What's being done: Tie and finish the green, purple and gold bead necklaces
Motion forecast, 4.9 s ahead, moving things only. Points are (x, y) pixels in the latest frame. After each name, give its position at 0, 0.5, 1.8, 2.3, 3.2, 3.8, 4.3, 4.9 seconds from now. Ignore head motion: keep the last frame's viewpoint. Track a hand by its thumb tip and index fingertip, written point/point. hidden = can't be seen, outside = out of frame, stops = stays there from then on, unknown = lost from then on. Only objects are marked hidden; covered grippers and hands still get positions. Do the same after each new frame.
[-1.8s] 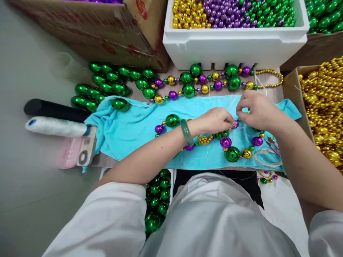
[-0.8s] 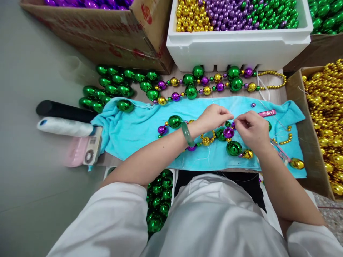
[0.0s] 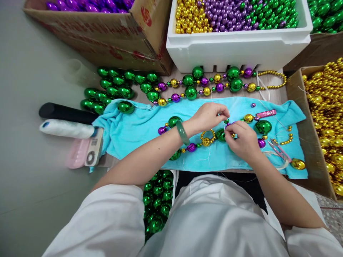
left hand: (225, 118)/(228, 119) (224, 116)/(233, 116) (220, 117)/(225, 114) (218, 121)/(217, 127) (226, 124)/(222, 129) (236, 104)/(237, 96) (231, 123)/(231, 125) (227, 123)/(230, 120)
right hand: (228, 131)/(225, 134) (228, 117)/(228, 117) (229, 119)/(231, 120) (247, 114)/(248, 118) (230, 125)/(235, 127) (226, 125)/(228, 126) (232, 118)/(231, 120) (233, 117)/(231, 119)

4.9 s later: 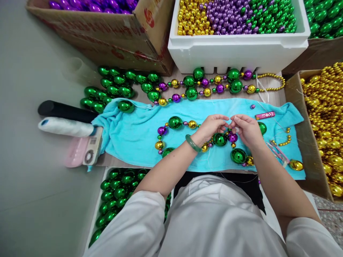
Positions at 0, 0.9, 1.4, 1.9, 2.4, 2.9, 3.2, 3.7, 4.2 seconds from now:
left hand: (227, 124)/(230, 121) (230, 127)/(230, 133) (231, 119)/(233, 122) (229, 121)/(235, 121) (226, 116)/(235, 110) (227, 116)/(234, 109) (226, 117)/(232, 111) (222, 119)/(226, 119) (216, 115)/(215, 122)
right hand: (233, 118)/(231, 119) (234, 116)/(230, 118) (232, 123)/(232, 121) (237, 120)/(236, 121) (230, 118)/(229, 118) (231, 116)/(234, 115) (237, 116)/(238, 111) (250, 117)/(250, 115) (244, 121)/(244, 124)

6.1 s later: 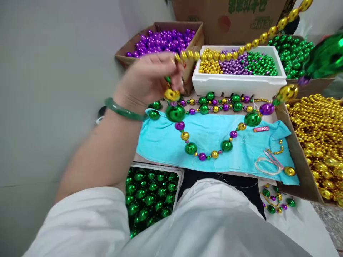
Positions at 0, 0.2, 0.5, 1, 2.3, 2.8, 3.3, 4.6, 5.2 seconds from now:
green, purple and gold bead necklace: (225, 136) (222, 129) (224, 119) (211, 132) (209, 133) (210, 133) (209, 137) (210, 134) (212, 133)

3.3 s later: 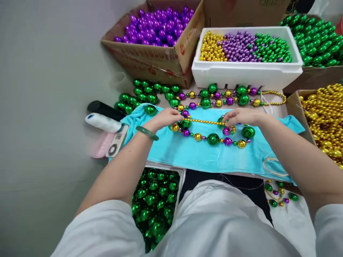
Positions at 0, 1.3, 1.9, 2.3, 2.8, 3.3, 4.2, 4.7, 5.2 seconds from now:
green, purple and gold bead necklace: (212, 134) (213, 131) (215, 129) (217, 128) (222, 133) (226, 138) (252, 128) outside hidden
left hand: (183, 120)/(178, 123) (223, 126)/(222, 129) (223, 124)/(225, 126) (224, 125)/(226, 127) (236, 131)/(235, 133) (237, 136)/(234, 139) (325, 93)/(320, 97) unknown
right hand: (225, 128)/(224, 125) (227, 130)/(226, 122) (224, 125)/(224, 121) (226, 125)/(220, 122) (237, 127)/(237, 128) (240, 131)/(239, 133) outside outside outside

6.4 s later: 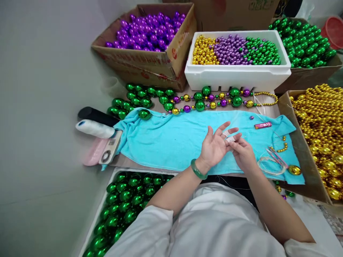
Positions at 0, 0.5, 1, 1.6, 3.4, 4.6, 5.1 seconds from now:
white thread spool: (95, 129) (95, 129) (95, 129) (95, 129) (95, 134) (120, 123) (135, 128)
left hand: (210, 124)/(231, 123) (197, 123)/(214, 116) (192, 126)/(211, 117) (197, 125)/(214, 118) (99, 127)/(86, 131) (127, 125)/(118, 114) (132, 121)/(128, 123)
right hand: (230, 142)/(230, 140) (219, 135)/(223, 130) (215, 136)/(212, 137) (216, 131)/(218, 133) (205, 140)/(209, 141) unknown

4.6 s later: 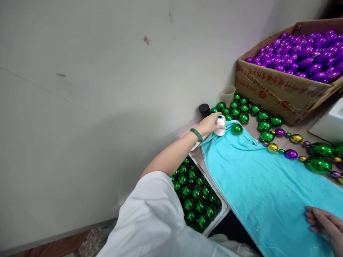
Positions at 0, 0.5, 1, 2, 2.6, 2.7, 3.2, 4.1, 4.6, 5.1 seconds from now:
white thread spool: (220, 125) (226, 133) (228, 130) stops
small white tape roll: hidden (203, 125) (228, 146) outside outside outside outside outside outside outside
left hand: (224, 129)/(223, 116) (228, 127)/(222, 125) (203, 126)/(204, 126) outside outside outside outside outside outside outside

